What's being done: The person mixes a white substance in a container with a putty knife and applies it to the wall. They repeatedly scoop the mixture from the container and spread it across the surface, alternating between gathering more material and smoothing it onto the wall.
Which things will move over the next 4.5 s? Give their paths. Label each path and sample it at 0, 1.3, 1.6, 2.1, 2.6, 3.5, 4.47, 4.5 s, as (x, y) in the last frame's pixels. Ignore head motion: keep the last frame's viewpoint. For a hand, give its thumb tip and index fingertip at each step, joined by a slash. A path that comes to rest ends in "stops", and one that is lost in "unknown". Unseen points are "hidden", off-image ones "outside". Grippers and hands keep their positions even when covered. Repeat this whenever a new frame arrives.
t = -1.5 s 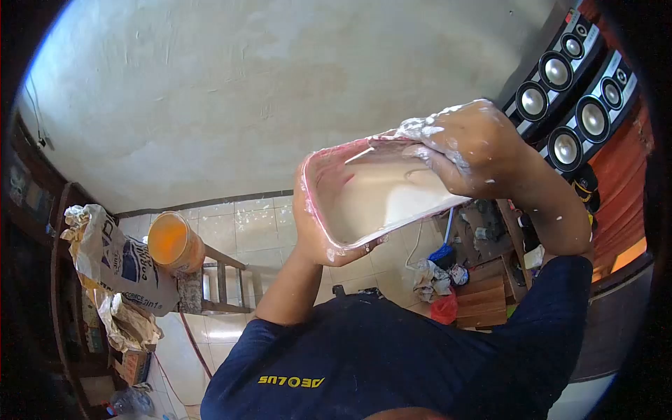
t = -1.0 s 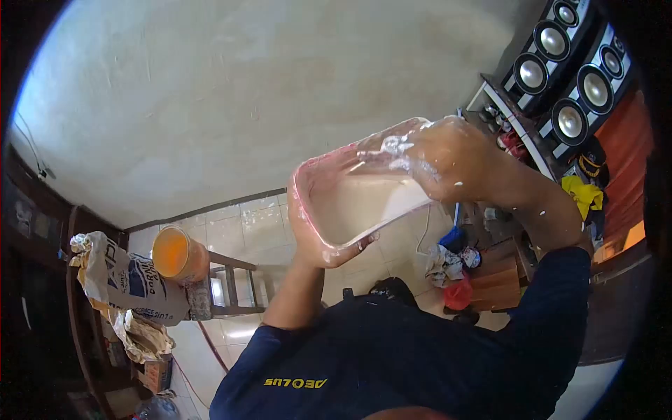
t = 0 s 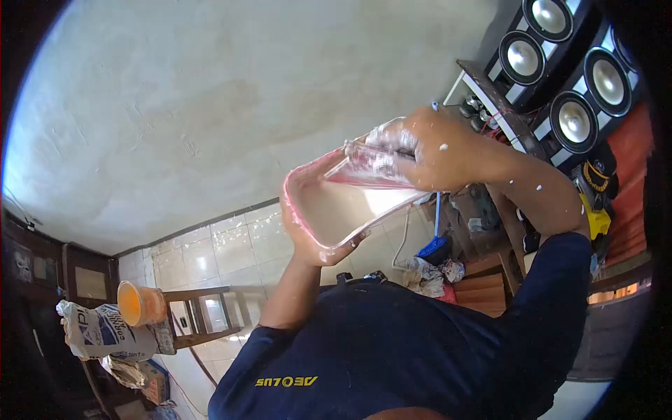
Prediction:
pink rectangular plastic container: (349, 195) (226, 89) (246, 67) (345, 54) (370, 48) (353, 70) (340, 27) (344, 24)
red putty knife: (368, 168) (218, 71) (238, 66) (350, 50) (378, 41) (376, 54) (358, 18) (360, 18)
left hand: (366, 237)/(315, 162) (231, 116)/(213, 82) (251, 90)/(238, 59) (350, 70)/(330, 42) (376, 66)/(351, 38) (356, 92)/(331, 69) (305, 29)/(317, 27) (308, 26)/(321, 24)
right hand: (396, 167)/(377, 153) (232, 66)/(229, 62) (254, 62)/(250, 61) (363, 42)/(358, 41) (379, 24)/(372, 25) (386, 51)/(387, 42) (370, 21)/(372, 15) (372, 20)/(373, 16)

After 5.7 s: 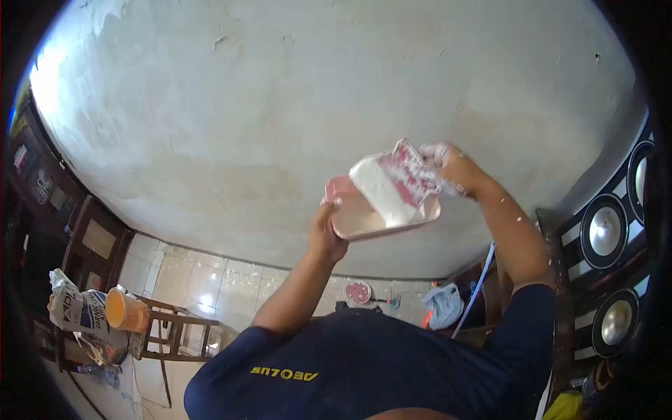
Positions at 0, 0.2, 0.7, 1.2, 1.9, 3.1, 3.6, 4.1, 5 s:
pink rectangular plastic container: (373, 208) (361, 194) (333, 186) (336, 180) (290, 152) (308, 107) (304, 138) (318, 144) (316, 150)
red putty knife: (397, 181) (394, 171) (375, 170) (371, 175) (337, 137) outside outside (472, 26) outside
left hand: (332, 202)/(351, 190) (322, 188)/(339, 178) (301, 182)/(312, 169) (305, 180)/(313, 165) (259, 146)/(285, 136) (267, 107)/(291, 101) (264, 138)/(285, 132) (277, 144)/(298, 139) (280, 145)/(300, 145)
right hand: (416, 170)/(410, 166) (417, 159)/(412, 157) (411, 161)/(401, 162) (405, 150)/(394, 162) (365, 139)/(382, 110) outside outside (487, 27)/(495, 25) outside

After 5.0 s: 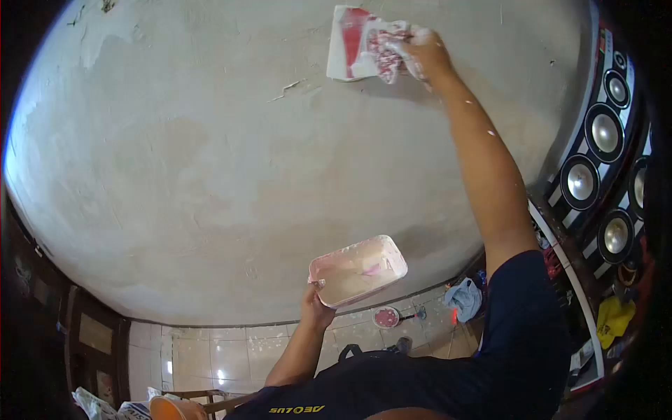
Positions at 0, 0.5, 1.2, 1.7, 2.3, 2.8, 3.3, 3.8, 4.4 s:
pink rectangular plastic container: (357, 271) (364, 271) (367, 274) (372, 265) (445, 247) (464, 250) (452, 235) (452, 226) (460, 153)
red putty knife: (362, 45) (467, 45) (409, 47) (485, 99) (449, 231) (474, 244) (476, 215) (482, 208) (504, 88)
left hand: (318, 282)/(331, 267) (325, 287)/(337, 269) (331, 294)/(340, 273) (339, 286)/(343, 266) (411, 247)/(421, 234) (435, 244)/(443, 238) (426, 237)/(429, 227) (420, 228)/(429, 215) (415, 152)/(427, 137)
right hand: (390, 44)/(386, 35) (498, 54)/(492, 42) (449, 54)/(450, 46) (509, 106)/(506, 97) (460, 235)/(456, 231) (478, 235)/(471, 230) (493, 199)/(488, 185) (504, 204)/(504, 200) (523, 101)/(525, 90)

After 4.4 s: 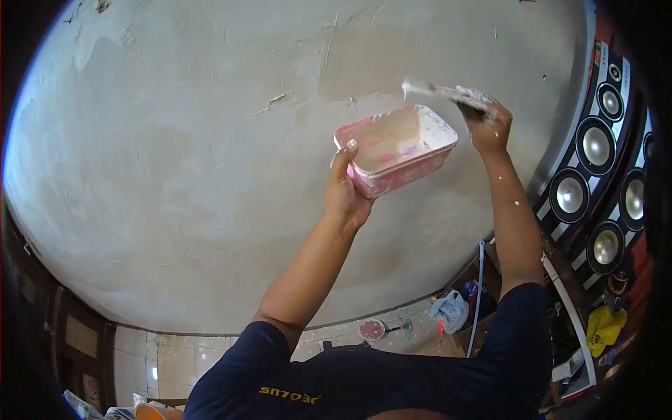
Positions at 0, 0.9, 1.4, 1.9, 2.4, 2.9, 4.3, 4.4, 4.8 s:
pink rectangular plastic container: (396, 148) (378, 229) (367, 247) (346, 247) (334, 249) (333, 249) (380, 242) stops
red putty knife: (443, 93) (432, 58) (469, 73) (483, 94) (441, 76) (385, 65) (386, 67) (458, 72) (339, 70)
left hand: (352, 144)/(370, 136) (340, 234)/(353, 224) (329, 255)/(343, 243) (306, 254)/(322, 242) (295, 257)/(313, 246) (294, 258)/(311, 244) (344, 253)/(353, 238) stops
right hand: (463, 104)/(464, 93) (456, 74)/(451, 72) (485, 90)/(480, 86) (492, 107)/(491, 110) (451, 96)/(459, 105) (414, 77)/(423, 81) (413, 84)/(419, 82) (467, 92)/(467, 87) (377, 81)/(386, 88)

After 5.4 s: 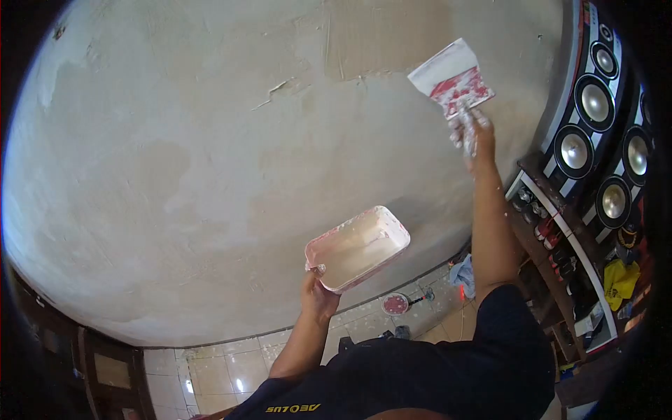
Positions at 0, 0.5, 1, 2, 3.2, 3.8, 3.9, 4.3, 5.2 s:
pink rectangular plastic container: (357, 249) (349, 250) (344, 254) (339, 257) (338, 262) (327, 268) (329, 269) (329, 274) (331, 277)
red putty knife: (452, 80) (371, 153) (387, 51) (367, 74) (408, 71) (458, 70) (478, 80) (414, 79) (371, 218)
left hand: (318, 267)/(330, 247) (313, 270)/(321, 249) (309, 273)/(317, 252) (302, 275)/(315, 257) (295, 276)/(309, 258) (283, 275)/(302, 261) (283, 276)/(302, 261) (285, 276)/(304, 264) (290, 281)/(308, 269)
right hand: (463, 107)/(453, 108) (404, 156)/(398, 131) (413, 59)/(424, 40) (386, 76)/(392, 68) (428, 80)/(433, 75) (474, 77)/(480, 78) (492, 85)/(496, 84) (439, 82)/(442, 76) (389, 229)/(393, 208)

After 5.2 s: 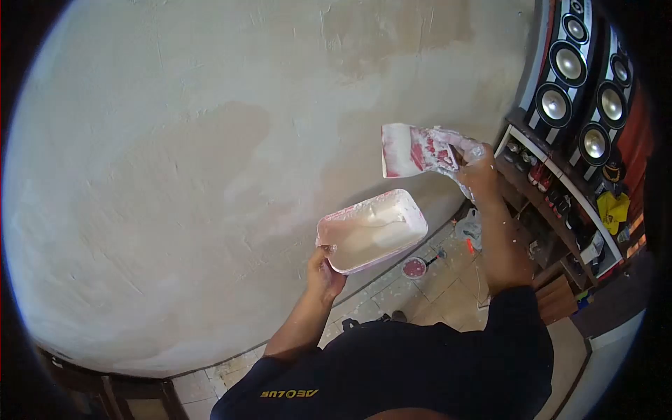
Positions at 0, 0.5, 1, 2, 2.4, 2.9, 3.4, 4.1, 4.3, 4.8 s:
pink rectangular plastic container: (372, 231) (371, 233) (371, 232) (370, 235) (372, 235) (373, 232) (371, 231) (372, 233) (371, 234) (377, 249)
red putty knife: (417, 151) (377, 22) (438, 29) (403, 38) (384, 31) (455, 20) (413, 23) (271, 71) (402, 12) (400, 230)
right hand: (438, 160)/(438, 138) (411, 25)/(406, 21) (462, 36)/(459, 31) (429, 37)/(436, 36) (417, 34)/(415, 27) (476, 29)/(471, 22) (433, 36)/(439, 36) (317, 54)/(325, 49) (425, 18)/(430, 17) (439, 216)/(438, 206)

